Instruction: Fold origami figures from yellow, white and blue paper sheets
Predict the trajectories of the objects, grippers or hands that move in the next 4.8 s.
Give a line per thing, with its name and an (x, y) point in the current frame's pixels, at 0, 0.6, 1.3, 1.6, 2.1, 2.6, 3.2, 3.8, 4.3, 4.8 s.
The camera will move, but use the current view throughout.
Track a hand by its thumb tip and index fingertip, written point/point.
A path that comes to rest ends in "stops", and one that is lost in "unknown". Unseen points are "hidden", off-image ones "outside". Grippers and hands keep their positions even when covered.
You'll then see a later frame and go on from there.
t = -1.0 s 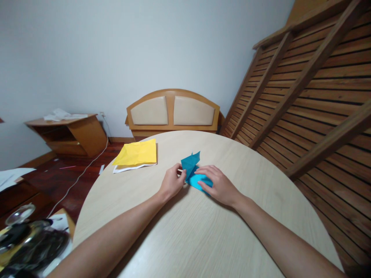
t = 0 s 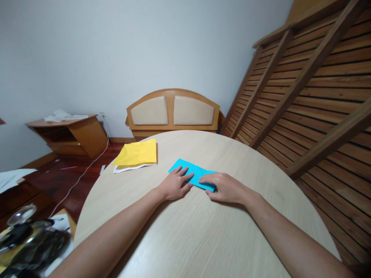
blue origami paper: (195, 175) (193, 172) (191, 170) (190, 169) (188, 169) (188, 168) (186, 169) (185, 167) (189, 170) (197, 173)
left hand: (192, 186)/(194, 175) (192, 181)/(191, 184) (193, 183)/(197, 179) (193, 183)/(196, 181) (192, 184)/(193, 183) (192, 183)/(194, 182) (192, 183)/(189, 185) (188, 176)/(187, 178) (193, 181)/(190, 183) (196, 191)/(198, 185)
right hand: (207, 191)/(197, 184) (207, 174)/(204, 169) (204, 176)/(200, 172) (202, 182)/(198, 174) (200, 183)/(196, 178) (200, 186)/(195, 175) (196, 183)/(194, 182) (213, 172)/(207, 173) (203, 180)/(198, 180) (211, 177)/(204, 176)

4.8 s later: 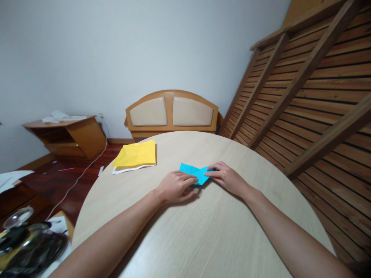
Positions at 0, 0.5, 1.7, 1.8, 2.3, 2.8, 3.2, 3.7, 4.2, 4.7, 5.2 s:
blue origami paper: (196, 174) (200, 180) (212, 198) (212, 198) (193, 192) (191, 190) (195, 179) (196, 178) (195, 174) stops
left hand: (195, 192)/(197, 185) (194, 194)/(196, 185) (199, 204)/(205, 188) (200, 202)/(205, 189) (190, 184)/(191, 180) (188, 184)/(193, 178) (194, 201)/(196, 188) (192, 202)/(196, 187) (193, 194)/(192, 185) (187, 176)/(187, 167) (187, 177)/(188, 175)
right hand: (209, 177)/(202, 177) (214, 179)/(205, 181) (202, 182)/(197, 172) (202, 185)/(196, 172) (207, 187)/(198, 182) (203, 195)/(197, 189) (205, 190)/(199, 183) (204, 185)/(201, 185) (204, 182)/(201, 183) (201, 182)/(200, 183) (202, 182)/(194, 181)

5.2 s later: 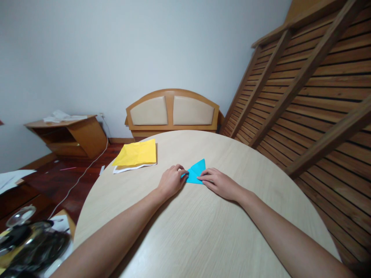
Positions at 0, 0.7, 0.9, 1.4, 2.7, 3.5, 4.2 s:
blue origami paper: (195, 173) (196, 180) (196, 181) (196, 182) (193, 175) (196, 175) (196, 176)
left hand: (188, 176)/(189, 174) (189, 182)/(194, 182) (194, 185)/(196, 181) (199, 190)/(192, 173) (184, 173)/(181, 164) (197, 186)/(196, 173) (197, 187)/(196, 173)
right hand: (203, 181)/(195, 180) (202, 190)/(196, 190) (201, 191)/(196, 189) (198, 190)/(192, 180) (198, 184)/(193, 177) (199, 183)/(194, 179) (200, 181)/(195, 171)

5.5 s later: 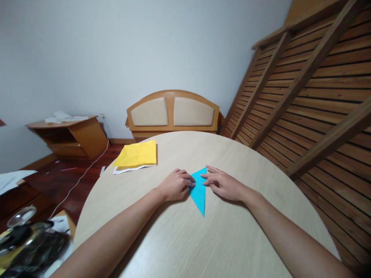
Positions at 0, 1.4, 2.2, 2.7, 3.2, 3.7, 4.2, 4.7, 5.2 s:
blue origami paper: (199, 188) (197, 178) (200, 179) (204, 179) (195, 165) (194, 169) stops
left hand: (189, 188)/(196, 189) (195, 189)/(200, 185) (192, 181)/(195, 180) (191, 180)/(197, 177) (189, 167)/(188, 170) (189, 168)/(184, 170) (190, 169)/(184, 171) stops
right hand: (211, 185)/(202, 186) (202, 183)/(199, 184) (207, 171)/(204, 175) (208, 168)/(204, 168) (208, 167)/(205, 169) (207, 173)/(204, 161) (208, 175)/(204, 163) (208, 175)/(205, 163) (210, 171)/(208, 167)

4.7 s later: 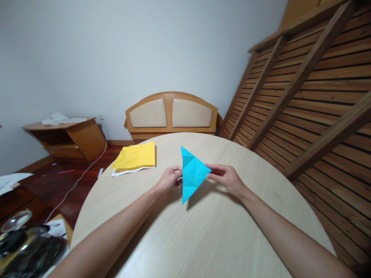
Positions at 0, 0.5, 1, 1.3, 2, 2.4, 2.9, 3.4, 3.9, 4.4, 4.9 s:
blue origami paper: (193, 173) (193, 173) (193, 170) (193, 167) (194, 158) (195, 156) (201, 165) (202, 178) (200, 181) (197, 186) (201, 199)
left hand: (189, 172)/(183, 174) (190, 173)/(184, 175) (189, 173)/(186, 175) (188, 171)/(184, 174) (186, 170)/(190, 166) (190, 167)/(188, 169) (194, 170)/(188, 176) (194, 177)/(191, 177) (197, 177)/(189, 177) (192, 172)/(190, 176) (198, 181)/(196, 184)
right hand: (206, 177)/(203, 165) (208, 173)/(206, 169) (208, 170)/(207, 168) (208, 168)/(206, 167) (209, 164)/(207, 165) (204, 168)/(204, 168) (200, 176)/(198, 172) (207, 171)/(207, 160) (203, 171)/(206, 171) (199, 178)/(201, 177) (198, 177)/(198, 179)

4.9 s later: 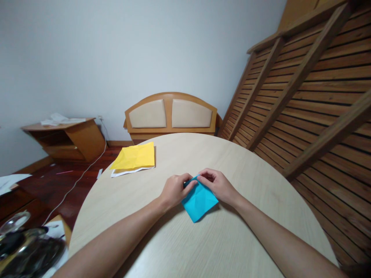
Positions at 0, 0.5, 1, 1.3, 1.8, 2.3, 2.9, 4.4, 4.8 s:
blue origami paper: (199, 199) (201, 203) (200, 208) (200, 208) (200, 207) (202, 202) (207, 190) (204, 193) (199, 194)
right hand: (196, 177)/(197, 180) (196, 179)/(196, 181) (195, 182)/(196, 184) (195, 182)/(196, 185) (194, 182)/(197, 185) (197, 178)/(198, 182) (206, 171)/(207, 174) (205, 176)/(202, 176) (202, 178)/(199, 177)

